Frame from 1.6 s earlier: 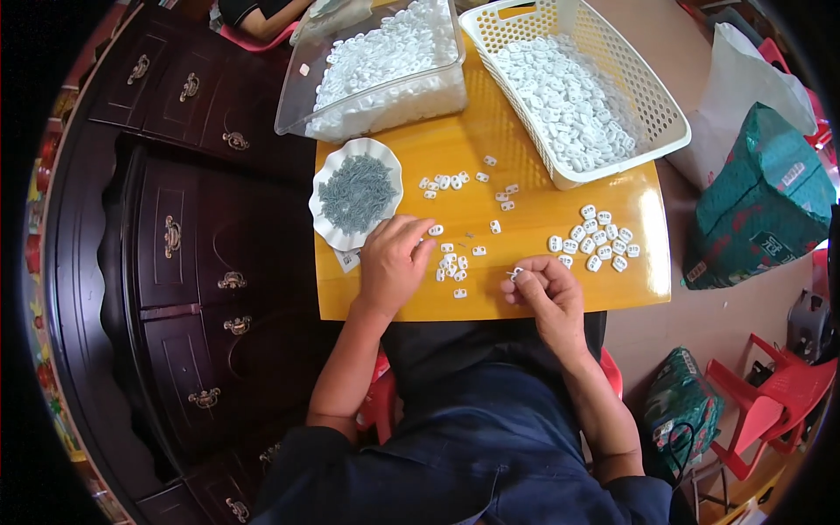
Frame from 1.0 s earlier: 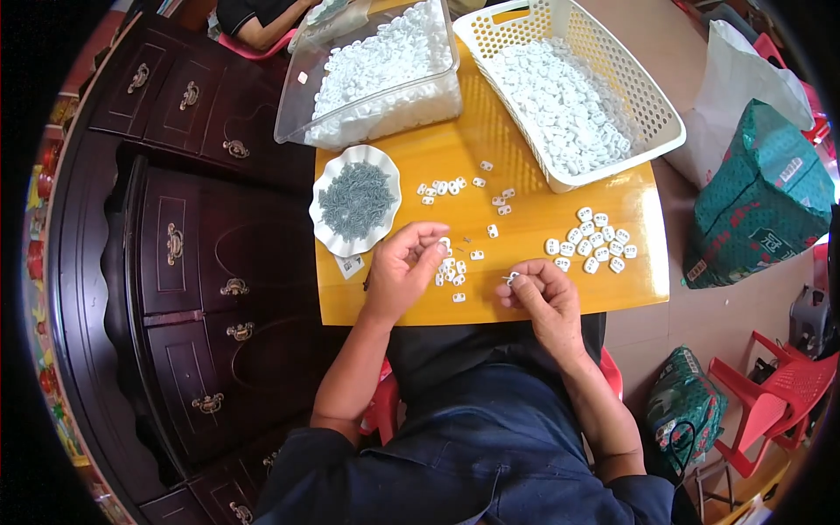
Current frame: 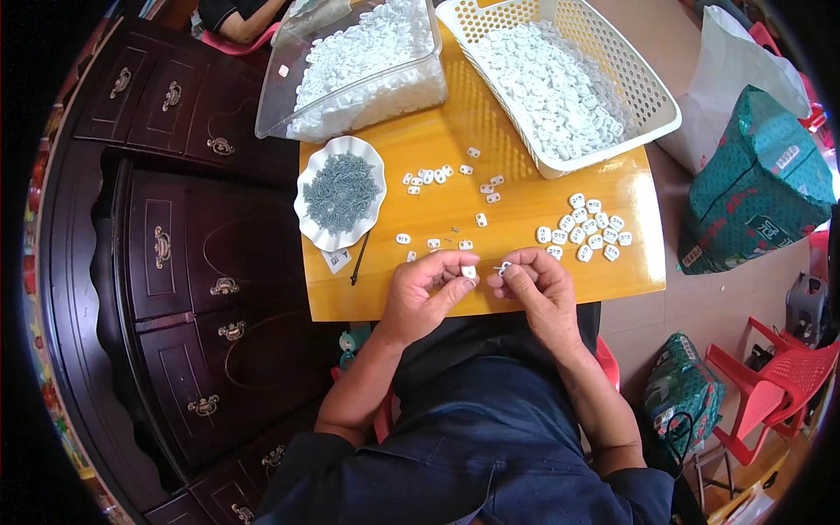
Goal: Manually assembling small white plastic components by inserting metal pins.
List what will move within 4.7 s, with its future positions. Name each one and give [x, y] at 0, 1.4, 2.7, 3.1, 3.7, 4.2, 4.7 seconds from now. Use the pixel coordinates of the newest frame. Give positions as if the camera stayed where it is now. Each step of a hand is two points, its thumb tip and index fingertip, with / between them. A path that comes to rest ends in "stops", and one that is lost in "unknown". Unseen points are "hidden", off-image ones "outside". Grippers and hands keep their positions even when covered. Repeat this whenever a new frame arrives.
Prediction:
white oval plastic housing: [469, 272] [481, 271] [486, 274] [488, 277] [464, 270] [445, 264] [475, 280]
left hand: [468, 279]/[472, 263] [481, 282]/[481, 259] [481, 283]/[486, 262] [479, 285]/[490, 264] [489, 270]/[485, 252] [459, 271]/[451, 254] [478, 281]/[473, 269]

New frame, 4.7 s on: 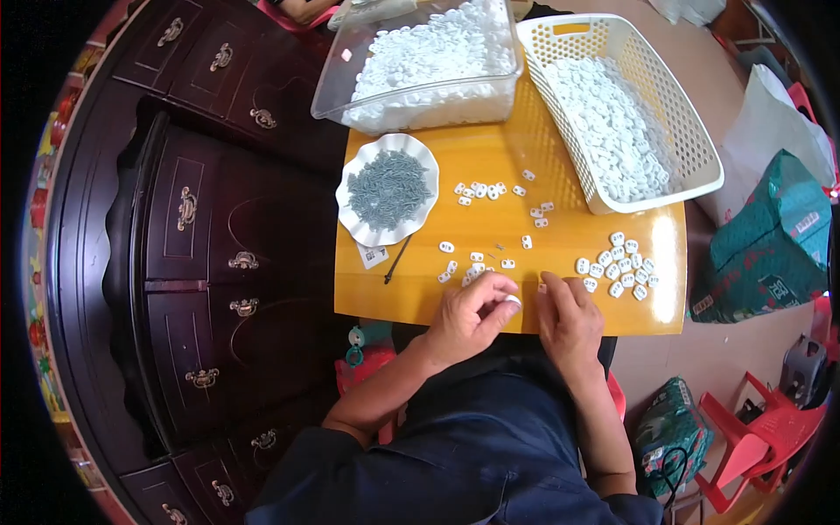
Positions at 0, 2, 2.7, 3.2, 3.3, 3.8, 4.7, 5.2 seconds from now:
white oval plastic housing: [512, 301] hidden [542, 298] [532, 308] [528, 311] [527, 313] [531, 316] [535, 319]
thin black pick tool: [396, 260] [443, 317] [499, 309] [500, 314] [500, 316] [498, 314] [508, 317] [517, 325]
left hand: [514, 302]/[511, 289] [417, 324]/[427, 313] [479, 310]/[489, 302] [481, 313]/[487, 309] [482, 315]/[487, 311] [484, 313]/[487, 312] [495, 319]/[497, 310] [491, 331]/[501, 322]
right hand: [543, 296]/[544, 285] [551, 293]/[542, 288] [544, 300]/[532, 293] [534, 310]/[523, 305] [530, 313]/[522, 306] [531, 316]/[521, 308] [533, 316]/[527, 310] [535, 321]/[536, 316]

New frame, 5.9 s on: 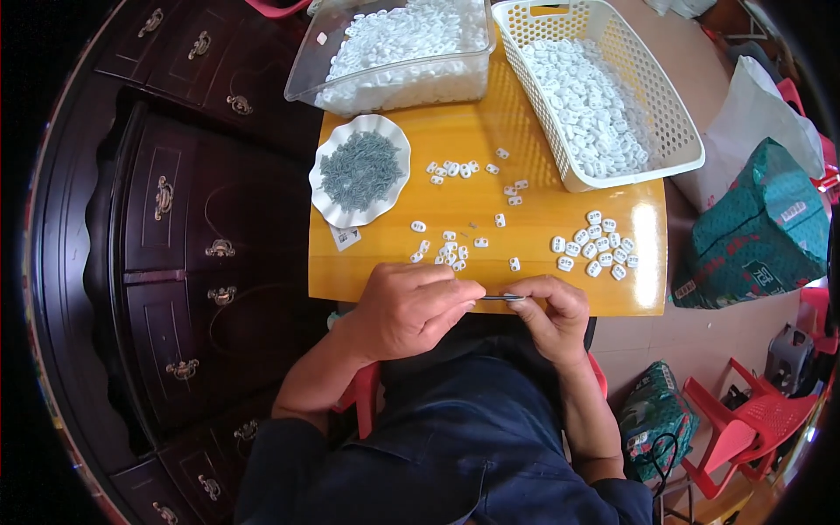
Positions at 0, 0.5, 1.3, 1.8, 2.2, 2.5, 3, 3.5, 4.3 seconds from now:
thin black pick tool: [490, 298] [482, 298] [488, 293] [486, 287] [496, 289] [502, 285] [498, 288] [500, 294] [502, 296]
left hand: [467, 306]/[477, 291] [457, 307]/[467, 294] [466, 295]/[476, 285] [466, 291]/[477, 283] [477, 296]/[480, 290] [491, 289]/[492, 282] [490, 292]/[492, 285] [477, 303]/[482, 293] [479, 304]/[487, 293]

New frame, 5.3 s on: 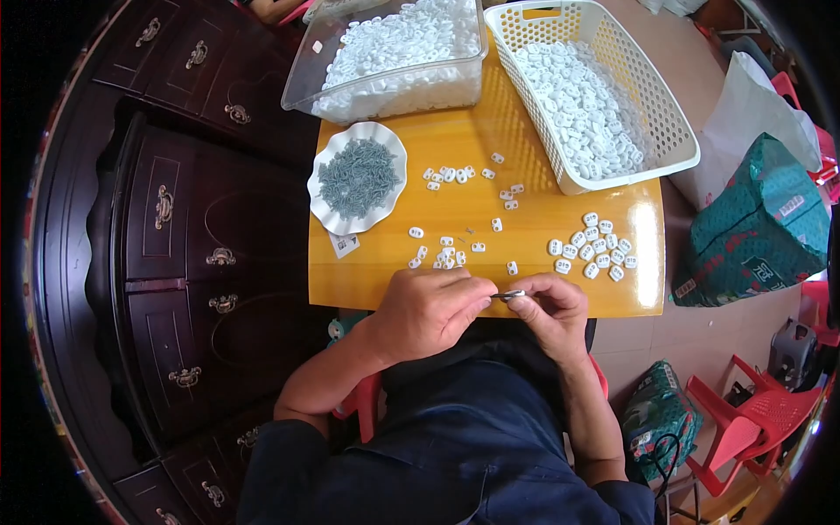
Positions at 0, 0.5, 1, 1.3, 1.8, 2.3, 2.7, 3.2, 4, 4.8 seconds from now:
white oval plastic housing: [514, 294] [510, 295] [511, 294] [512, 294] [513, 290] [512, 287] [511, 290] [513, 285] [504, 293] [493, 294]
thin black pick tool: [497, 295] [492, 292] [495, 294] [499, 293] [497, 291] [496, 290] [489, 280] [479, 291] [477, 284] [477, 284]
left hand: [486, 299]/[487, 291] [480, 297]/[482, 290] [484, 300]/[483, 294] [490, 297]/[490, 293] [490, 296]/[492, 290] [488, 294]/[491, 288] [477, 285]/[480, 280] [468, 296]/[470, 288] [480, 290]/[487, 275] [483, 281]/[484, 274]
right hand: [512, 301]/[514, 290] [507, 302]/[510, 291] [507, 301]/[509, 290] [508, 300]/[510, 293] [508, 298]/[510, 288] [508, 294]/[509, 283] [506, 297]/[503, 285] [507, 292]/[508, 276] [502, 299]/[510, 270] [499, 301]/[504, 279]

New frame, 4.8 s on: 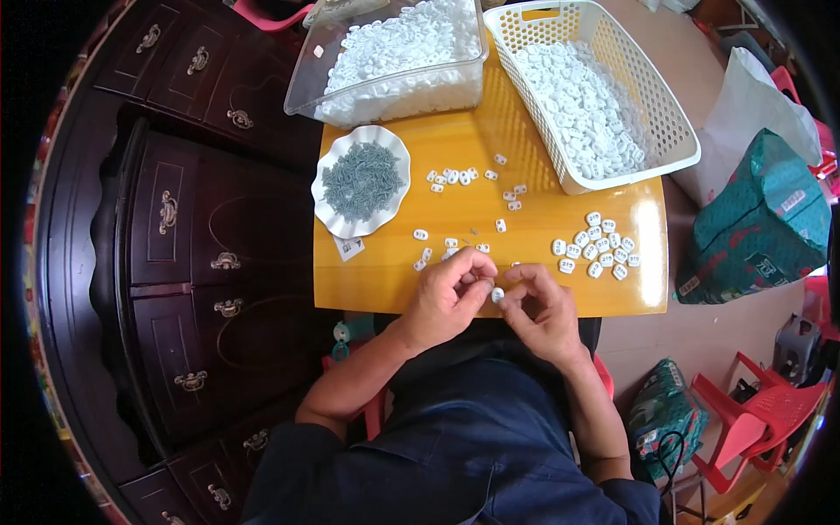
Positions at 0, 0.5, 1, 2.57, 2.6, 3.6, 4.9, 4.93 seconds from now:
white oval plastic housing: [497, 294] [501, 289] hidden [522, 245] stops
small white plastic insert: [516, 267] [516, 267] [516, 267] hidden hidden hidden [517, 296] [517, 296]
left hand: [487, 281]/[488, 274] [492, 281]/[498, 257] [472, 283]/[475, 260] [478, 302]/[480, 281] [478, 301]/[480, 281] [495, 289]/[496, 267] [502, 294]/[500, 290] [503, 294]/[500, 291]
right hand: [504, 301]/[509, 279] [507, 289]/[509, 281] [531, 266]/[536, 263] [521, 270]/[529, 268] [521, 269]/[529, 267] [513, 294]/[508, 293] [523, 292]/[518, 290] [523, 293]/[518, 290]

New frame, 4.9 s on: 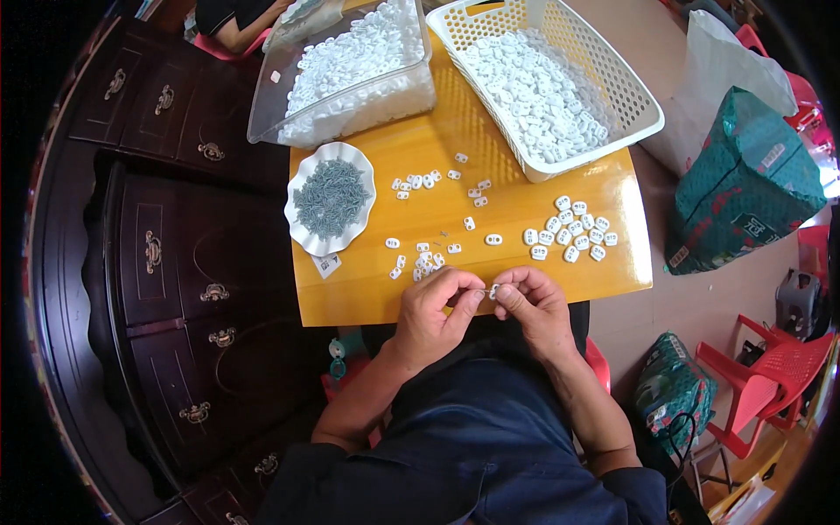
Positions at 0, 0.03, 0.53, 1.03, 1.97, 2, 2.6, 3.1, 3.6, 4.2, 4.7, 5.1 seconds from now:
white oval plastic housing: [493, 240] [493, 240] [493, 240] [493, 240] [494, 239] [494, 239] [487, 252] [497, 266] [502, 270] [507, 275] stops
small white plastic insert: [495, 291] [495, 292] [492, 293] [492, 292] [518, 272] [518, 271] [522, 269] [517, 273] [514, 276] hidden hidden hidden
tiny metal pin: [483, 290] [483, 290] [484, 291] [487, 292] [510, 270] [511, 269] [514, 267] [508, 271] hidden hidden hidden hidden
left hand: [479, 291]/[476, 288] [480, 292]/[476, 288] [477, 293]/[475, 289] [481, 293]/[478, 290] [489, 248]/[491, 230] [491, 248]/[493, 229] [484, 260]/[488, 243] [496, 276]/[497, 256] [499, 279]/[502, 259] [503, 283]/[512, 266] [515, 285]/[519, 261] [512, 287]/[518, 265]
right hand: [501, 287]/[496, 286] [500, 288]/[495, 285] [497, 291]/[494, 286] [497, 292]/[495, 286] [523, 270]/[522, 265] [524, 270]/[522, 264] [527, 268]/[527, 262] [522, 272]/[520, 268] [520, 274]/[518, 268] [515, 275]/[507, 272] [524, 270]/[514, 276] [524, 270]/[509, 275]

